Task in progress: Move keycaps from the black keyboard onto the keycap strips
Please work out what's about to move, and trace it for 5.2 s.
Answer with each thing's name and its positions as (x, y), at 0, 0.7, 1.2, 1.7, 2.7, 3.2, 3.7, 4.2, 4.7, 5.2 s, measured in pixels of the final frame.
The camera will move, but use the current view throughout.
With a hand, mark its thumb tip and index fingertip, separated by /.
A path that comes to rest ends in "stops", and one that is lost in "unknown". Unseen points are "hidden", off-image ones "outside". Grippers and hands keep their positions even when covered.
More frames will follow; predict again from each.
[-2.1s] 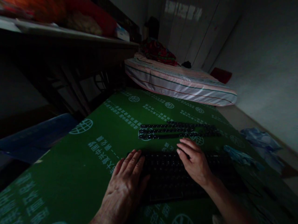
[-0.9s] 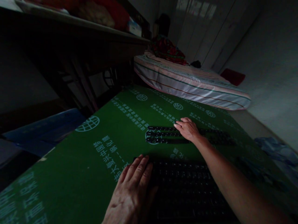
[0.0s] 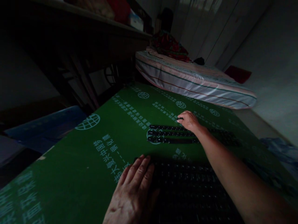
black keycap: (181, 118) (186, 157) (184, 191) (183, 192) hidden hidden hidden hidden hidden hidden
right hand: (178, 120)/(177, 119) (184, 157)/(180, 154) (184, 187)/(179, 184) (183, 187)/(179, 185) (181, 193)/(178, 181) (179, 199)/(177, 182) (182, 202)/(179, 186) (196, 185)/(193, 173) (194, 184)/(189, 173) (193, 184)/(189, 173)

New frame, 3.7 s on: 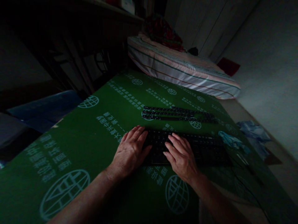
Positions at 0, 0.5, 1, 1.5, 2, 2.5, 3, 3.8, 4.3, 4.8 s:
left hand: (150, 145)/(148, 132) (149, 145)/(147, 132) (148, 145)/(146, 132) (150, 144)/(149, 130) (158, 145)/(158, 130) (153, 146)/(154, 131) stops
right hand: (165, 153)/(164, 145) (176, 144)/(175, 137) (175, 143)/(173, 138) (174, 144)/(172, 138) (174, 144)/(172, 138) (169, 146)/(169, 139) (174, 109)/(172, 108) (170, 108)/(169, 107) (172, 105)/(170, 104) (170, 106)/(169, 105)

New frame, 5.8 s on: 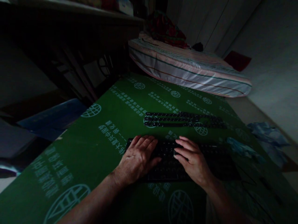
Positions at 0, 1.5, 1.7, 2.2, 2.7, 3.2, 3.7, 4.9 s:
right hand: (176, 154)/(172, 151) (168, 166)/(168, 155) (168, 166)/(167, 155) (170, 168)/(168, 158) (178, 162)/(175, 153) (188, 152)/(183, 146) (184, 120)/(182, 117) (179, 113)/(177, 114)

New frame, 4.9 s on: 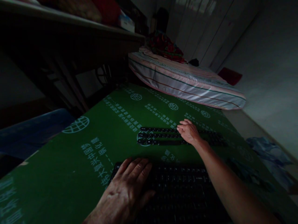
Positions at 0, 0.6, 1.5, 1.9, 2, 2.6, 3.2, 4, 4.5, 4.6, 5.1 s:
right hand: (178, 128)/(176, 129) (178, 129)/(175, 129) (179, 129)/(176, 130) (178, 129)/(176, 131) (178, 129)/(176, 131) (177, 128)/(174, 127) (179, 126)/(176, 127) (177, 126)/(173, 124) stops

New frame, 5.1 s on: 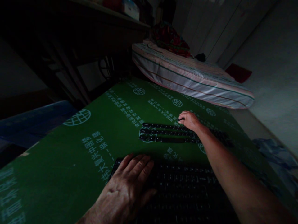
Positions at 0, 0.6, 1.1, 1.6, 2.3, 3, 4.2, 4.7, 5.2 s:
black keycap: (182, 119) (196, 144) (201, 172) (192, 182) (195, 182) (195, 194) outside outside outside
left hand: (153, 188)/(156, 164) (155, 187)/(155, 163) (156, 189)/(156, 163) (157, 190)/(156, 164) (158, 189)/(157, 163) (158, 190)/(158, 162) outside outside outside
right hand: (179, 122)/(177, 121) (200, 149)/(191, 141) (208, 181)/(198, 167) (198, 191)/(190, 177) (201, 191)/(193, 175) (201, 201)/(193, 188) outside outside outside

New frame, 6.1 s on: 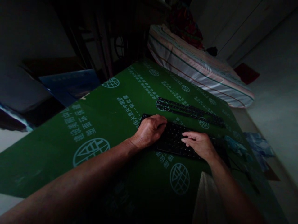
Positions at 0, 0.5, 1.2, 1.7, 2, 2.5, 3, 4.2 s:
right hand: (182, 139)/(181, 135) (182, 139)/(180, 135) (182, 139)/(178, 137) (181, 143)/(180, 136) (177, 145)/(181, 136) (176, 145)/(180, 136) (180, 146)/(182, 139) (185, 143)/(187, 135)

